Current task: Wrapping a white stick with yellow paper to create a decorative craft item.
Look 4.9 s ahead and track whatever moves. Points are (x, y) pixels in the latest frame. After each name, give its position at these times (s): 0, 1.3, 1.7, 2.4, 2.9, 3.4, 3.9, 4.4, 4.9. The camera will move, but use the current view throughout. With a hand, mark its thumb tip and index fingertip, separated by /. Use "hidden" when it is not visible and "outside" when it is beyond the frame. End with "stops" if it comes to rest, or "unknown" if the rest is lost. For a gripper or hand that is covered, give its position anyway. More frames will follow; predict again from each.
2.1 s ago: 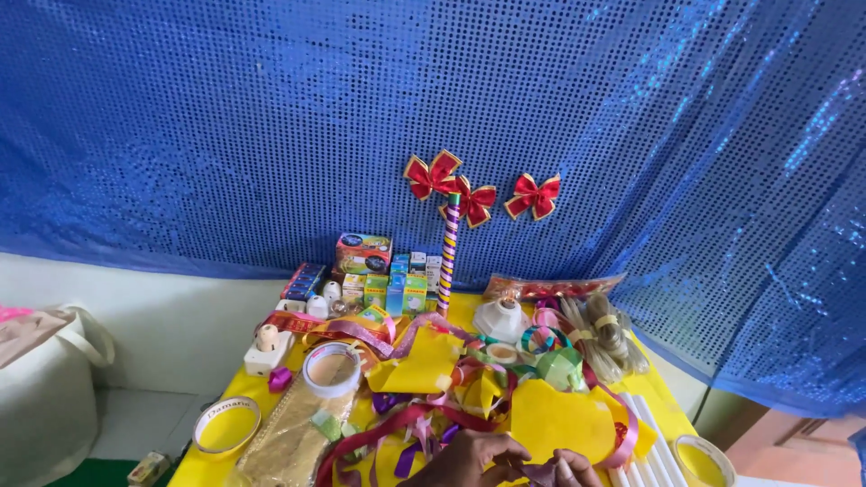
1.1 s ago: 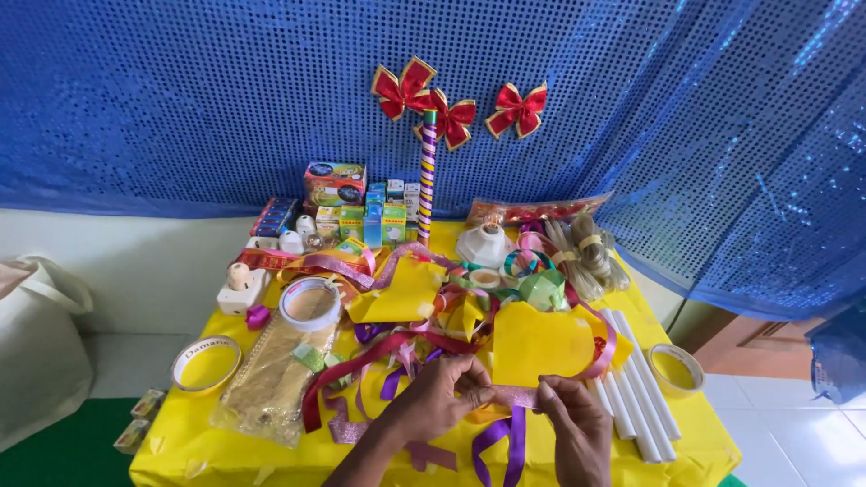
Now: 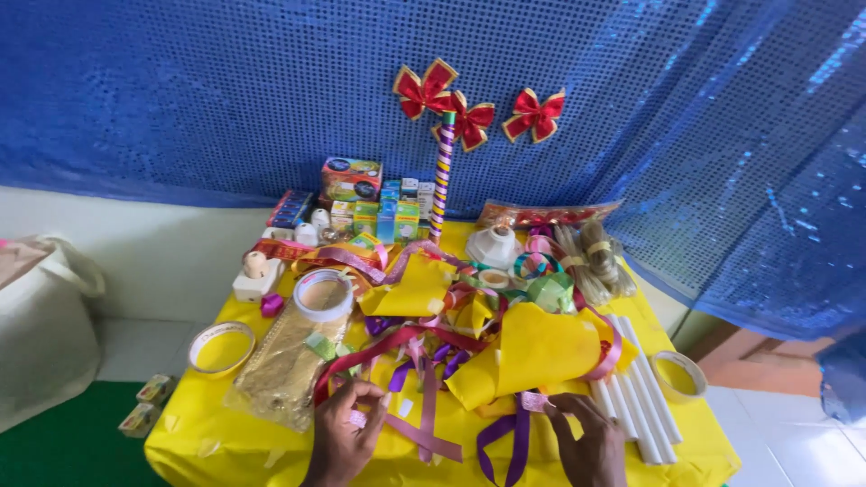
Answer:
yellow paper sheet: (541, 349) (495, 351) (505, 355) (505, 355) (505, 355) (489, 359) (497, 360) stops
left hand: (385, 398)/(381, 397) (386, 406)/(379, 395) (381, 418)/(378, 396) (390, 398)/(381, 400) (385, 397)/(379, 396) (390, 401)/(383, 400) (388, 407)/(378, 399) (388, 402)/(378, 398) (384, 409)/(376, 401)
right hand: (549, 407)/(550, 405) (521, 351)/(539, 327) (589, 412)/(594, 390) unknown

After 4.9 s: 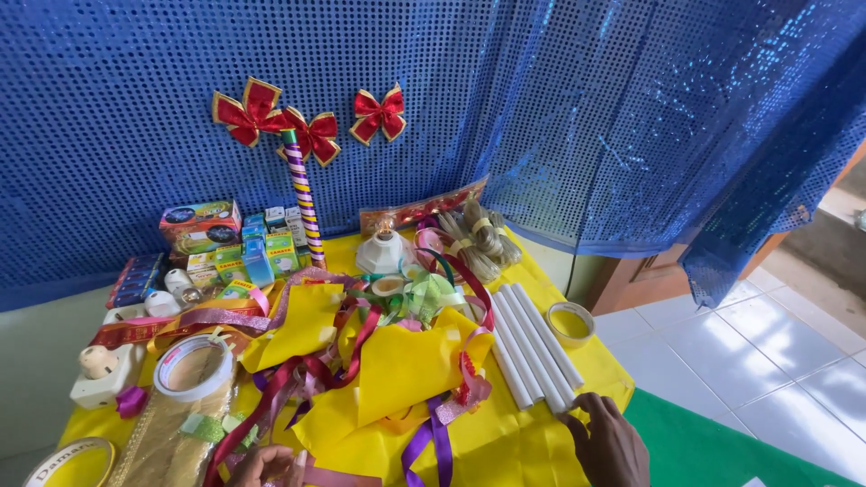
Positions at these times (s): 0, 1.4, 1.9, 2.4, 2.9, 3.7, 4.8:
white stick: (549, 334) (549, 334) (548, 335) (548, 339) (563, 324) (433, 324) (466, 338)
left hand: (306, 460)/(295, 454) (307, 458)/(297, 455) (307, 456)/(297, 453) (307, 454)/(294, 452) (306, 454)/(293, 450) (235, 460)/(257, 460) (270, 460)/(267, 454)
right hand: (559, 416)/(574, 408) (564, 402)/(572, 399) (574, 396)/(573, 398) (574, 396)/(582, 391) (605, 377)/(612, 378) (489, 385)/(485, 375) (474, 441)/(457, 400)

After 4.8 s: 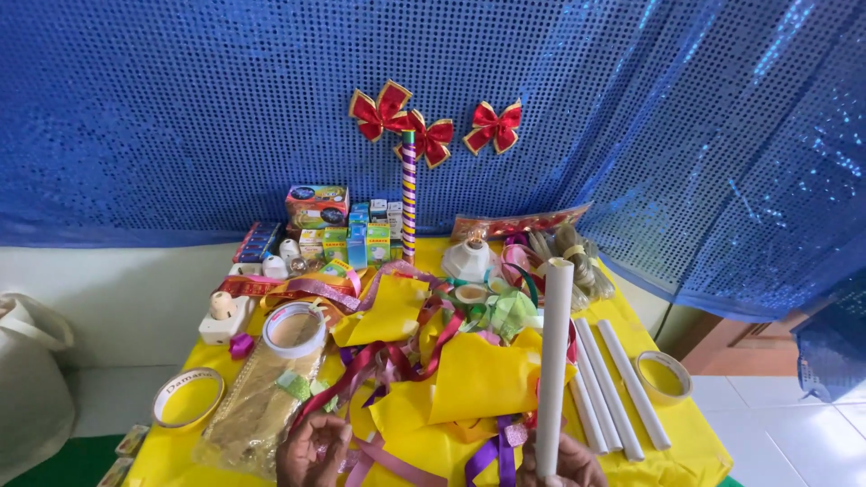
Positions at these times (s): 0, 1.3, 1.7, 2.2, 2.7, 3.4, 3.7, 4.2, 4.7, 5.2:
white stick: (552, 368) (631, 409) (630, 408) (629, 409) (625, 403) outside outside outside outside outside
yellow paper sheet: (483, 379) (509, 379) (502, 379) (488, 347) (508, 401) (468, 411) (463, 410) (431, 397) (453, 362) (453, 333)
yellow paper sheet: hidden hidden hidden hidden hidden (562, 380) (562, 380) (538, 417) (508, 430) (498, 422)
left hand: (348, 437)/(346, 430) (511, 389)/(508, 340) (493, 364)/(493, 351) (490, 310)/(489, 309) (485, 357)/(482, 356) (525, 453)/(554, 420) (527, 467)/(542, 417) (490, 393)/(512, 387) (480, 339)/(481, 336) (441, 303)/(434, 294)
right hand: (547, 478)/(532, 429) (550, 441)/(550, 439) (548, 441)/(551, 437) (548, 440)/(551, 437) (541, 440)/(546, 440) (564, 448)/(561, 466) (540, 436)/(550, 458) (538, 442)/(556, 466) (542, 446)/(564, 473) (547, 443)/(562, 469)

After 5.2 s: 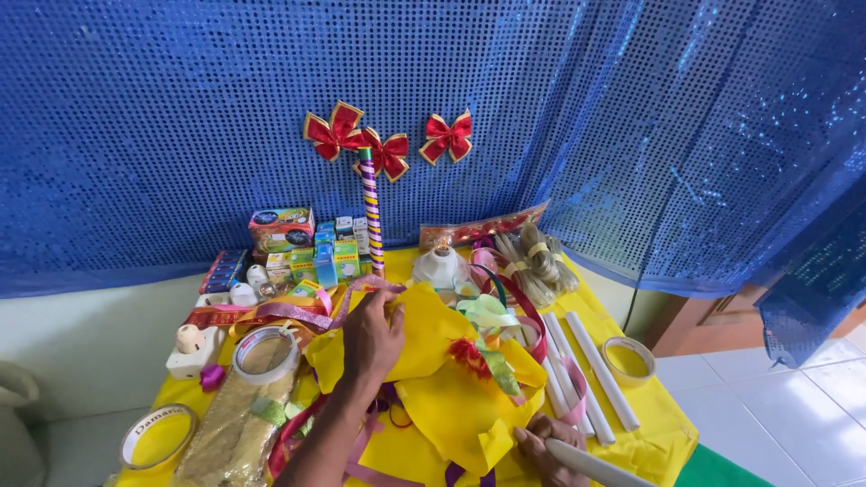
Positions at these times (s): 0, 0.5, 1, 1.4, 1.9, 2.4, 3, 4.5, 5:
white stick: (599, 469) (584, 463) (582, 462) (589, 468) (598, 472) (601, 471) (651, 472) (634, 466) (631, 461)
yellow paper sheet: (413, 333) (387, 355) (387, 355) (380, 341) (402, 343) (388, 353) (384, 358) (389, 383) (389, 383)
yellow paper sheet: (463, 414) (489, 417) (469, 415) (463, 406) (462, 410) (470, 423) (484, 422) (477, 382) (477, 382)
green glitter ribbon: (499, 368) (499, 368) (499, 368) (499, 368) (499, 368) (499, 368) (499, 368) (508, 288) (477, 257)
red tassel: (470, 357) (484, 378) (460, 355) (438, 318) (420, 306) (443, 360) (446, 391) (439, 442) (439, 442)
left hand: (403, 306)/(397, 298) (479, 396)/(484, 379) (452, 371)/(452, 365) (424, 322)/(428, 316) (405, 307)/(408, 298) (425, 366)/(426, 364) (440, 398)/(440, 377) (499, 277)/(508, 266) (477, 274)/(484, 263)
right hand: (516, 429)/(532, 453) (512, 429)/(527, 454) (515, 427)/(533, 454) (517, 428)/(534, 452) (518, 430)/(536, 453) (518, 429)/(532, 453) (529, 427)/(527, 450) (521, 423)/(513, 426) (520, 420)/(512, 426)

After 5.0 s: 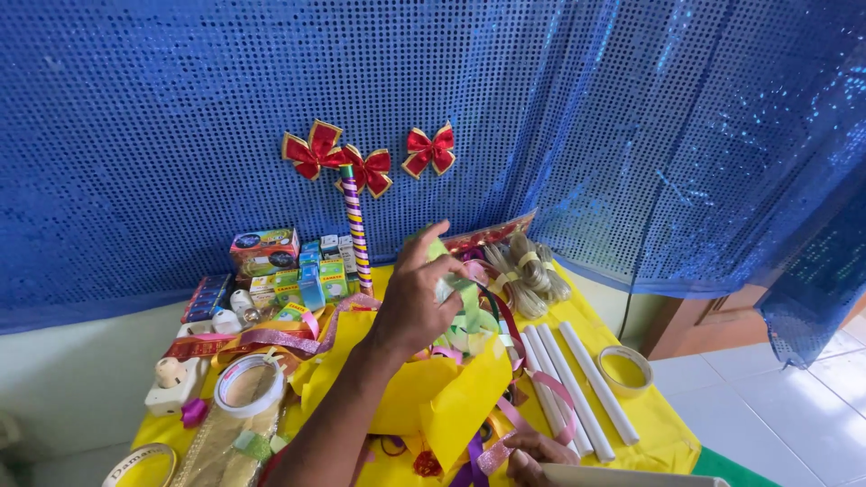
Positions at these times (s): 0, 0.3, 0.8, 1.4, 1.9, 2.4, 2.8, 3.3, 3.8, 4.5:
white stick: (629, 479) (624, 476) (585, 429) (419, 387) (462, 413) (463, 412) (462, 411) (462, 409) (461, 408) (448, 398)
yellow paper sheet: (467, 402) (487, 436) (500, 479) stops
green glitter ribbon: (453, 277) (451, 368) (456, 381) (462, 397) (471, 398) (480, 398) (488, 398) (489, 392) (495, 377) (488, 363)
left hand: (457, 293)/(464, 281) (427, 333)/(424, 311) (502, 425)/(486, 380) (447, 374)/(443, 374) (486, 433)/(457, 412) (486, 444)/(458, 417) (489, 435)/(466, 412) (495, 423)/(468, 405) (491, 421)/(467, 399) (475, 355)/(475, 371)
right hand: (512, 440)/(505, 446) (512, 441)/(505, 443) (502, 446)/(512, 462) (496, 403)/(492, 398) (482, 402)/(483, 396) (482, 408)/(476, 398) (488, 401)/(484, 393) (488, 399)/(486, 377) (498, 381)/(496, 370) (508, 369)/(497, 357)

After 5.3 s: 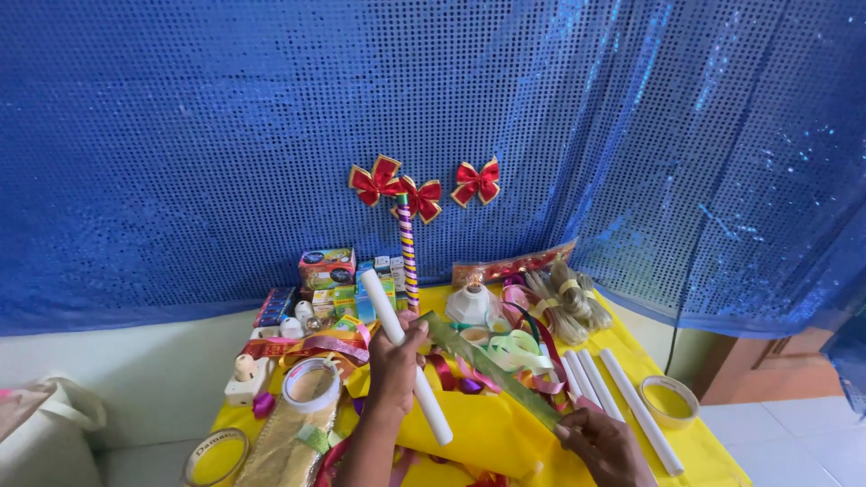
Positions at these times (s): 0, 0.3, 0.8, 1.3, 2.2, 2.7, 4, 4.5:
white stick: (407, 357) (398, 353) (368, 333) (353, 338) (356, 381) (380, 427) hidden hidden
yellow paper sheet: (453, 423) (453, 423) (453, 423) (453, 423) (453, 423) (411, 396) (357, 398) (394, 408)
green glitter ribbon: (494, 372) (490, 370) (480, 349) (468, 336) (457, 359) (416, 347) stops
left hand: (423, 323)/(413, 319) (412, 319)/(402, 320) (384, 300)/(366, 307) (367, 305)/(364, 296) (382, 340)/(374, 347) (367, 382)/(376, 392) (448, 406)/(450, 399) (415, 410)/(410, 416)
right hand: (557, 429)/(554, 430) (563, 431)/(563, 427) (586, 419)/(582, 412) (620, 383)/(617, 381) (556, 384)/(574, 354) (499, 395)/(508, 375) unknown

